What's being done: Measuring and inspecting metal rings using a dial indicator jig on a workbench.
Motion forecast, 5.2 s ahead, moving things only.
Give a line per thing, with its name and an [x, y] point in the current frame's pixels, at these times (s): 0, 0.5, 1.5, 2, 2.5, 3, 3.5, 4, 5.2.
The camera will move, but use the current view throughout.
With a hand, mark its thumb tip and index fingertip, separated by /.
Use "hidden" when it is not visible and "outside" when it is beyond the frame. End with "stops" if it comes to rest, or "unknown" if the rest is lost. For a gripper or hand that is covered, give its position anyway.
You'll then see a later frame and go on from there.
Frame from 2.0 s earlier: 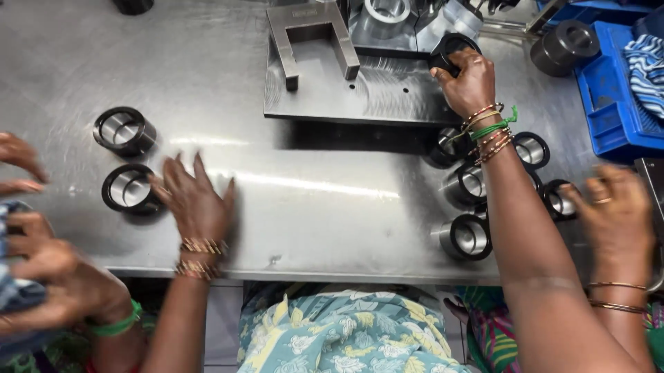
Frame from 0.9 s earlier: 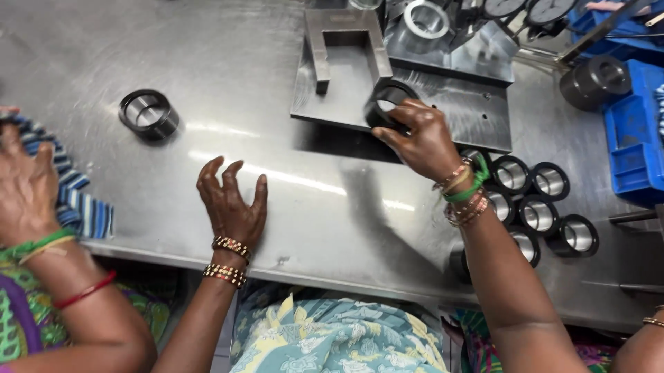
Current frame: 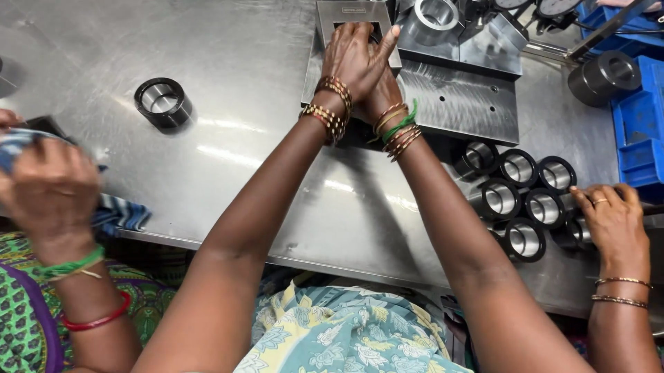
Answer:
black metal ring: [361, 34] [372, 66] [183, 142] [168, 126] stops
black metal ring: hidden hidden [489, 60] [491, 27] [394, 94] [341, 43] [363, 56] [279, 147] [220, 98]
black metal ring: [476, 159] [476, 159] [476, 159] [476, 159] [476, 159] [476, 159] [455, 143] [421, 172] [494, 27]
left hand: [397, 34]/[369, 30] [388, 92]/[370, 82] [217, 162]/[187, 138] [263, 173]/[245, 162] [263, 173]/[247, 166] [290, 139]/[276, 129] [380, 81]/[356, 71] [301, 162]/[278, 165] [252, 107]/[226, 115]
right hand: [349, 84]/[354, 56] [444, 240]/[480, 212] [461, 76]/[481, 61] [466, 43]/[478, 35] [383, 119]/[395, 103] [334, 75]/[343, 52] [412, 148]/[429, 130] [390, 178]/[404, 161] [460, 50]/[476, 38]

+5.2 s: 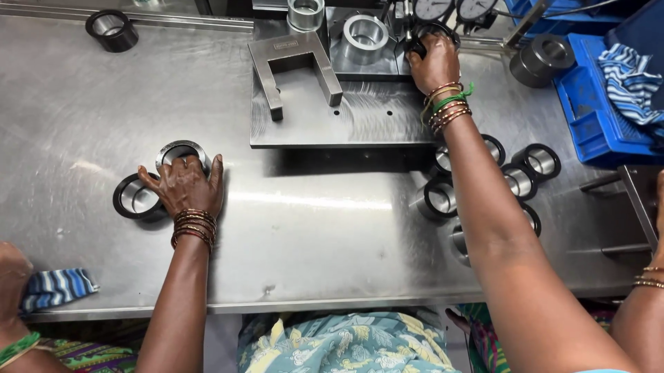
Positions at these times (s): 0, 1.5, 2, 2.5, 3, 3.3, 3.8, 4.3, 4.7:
black metal ring: [183, 160] [171, 166] stops
black metal ring: [433, 39] [299, 94] [246, 200] [180, 204] [170, 222] stops
black metal ring: [441, 197] [441, 197] [379, 208] [425, 56] [422, 43] [397, 76] [299, 104] [293, 80] [305, 191]
left hand: [220, 156]/[196, 168] [328, 109]/[303, 107] [276, 207]/[257, 211] [216, 198]/[187, 204] [246, 182]/[229, 189] [249, 174]/[236, 184] [255, 159]/[242, 169] [328, 102]/[299, 88] [331, 202]/[308, 206]
right hand: [410, 58]/[423, 43] [382, 191]/[406, 159] [369, 218]/[380, 208] [405, 71]/[423, 55] [401, 57]/[411, 47] [382, 97]/[394, 83] [287, 126]/[292, 107] [359, 179]/[372, 147] [395, 216]/[408, 204]

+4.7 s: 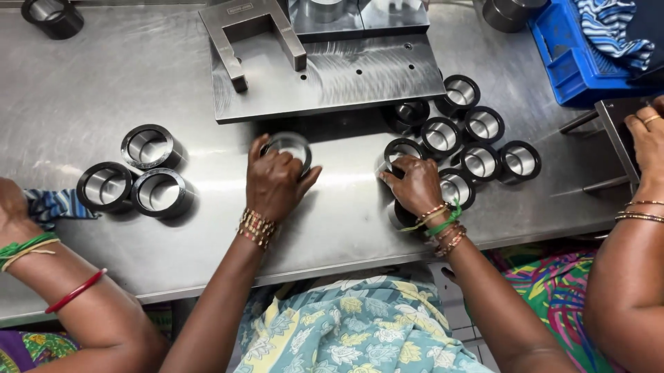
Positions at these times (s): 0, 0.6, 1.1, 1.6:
black metal ring: [286, 153] [183, 158] [185, 153] [172, 152]
black metal ring: [403, 157] [390, 1] outside [286, 59]
left hand: [316, 167]/[294, 173] [223, 166]/[198, 173] [227, 157]/[195, 164] [246, 103]/[219, 98]
right hand: [383, 176]/[395, 164] [377, 25]/[393, 4] [376, 4]/outside [290, 95]/[295, 76]

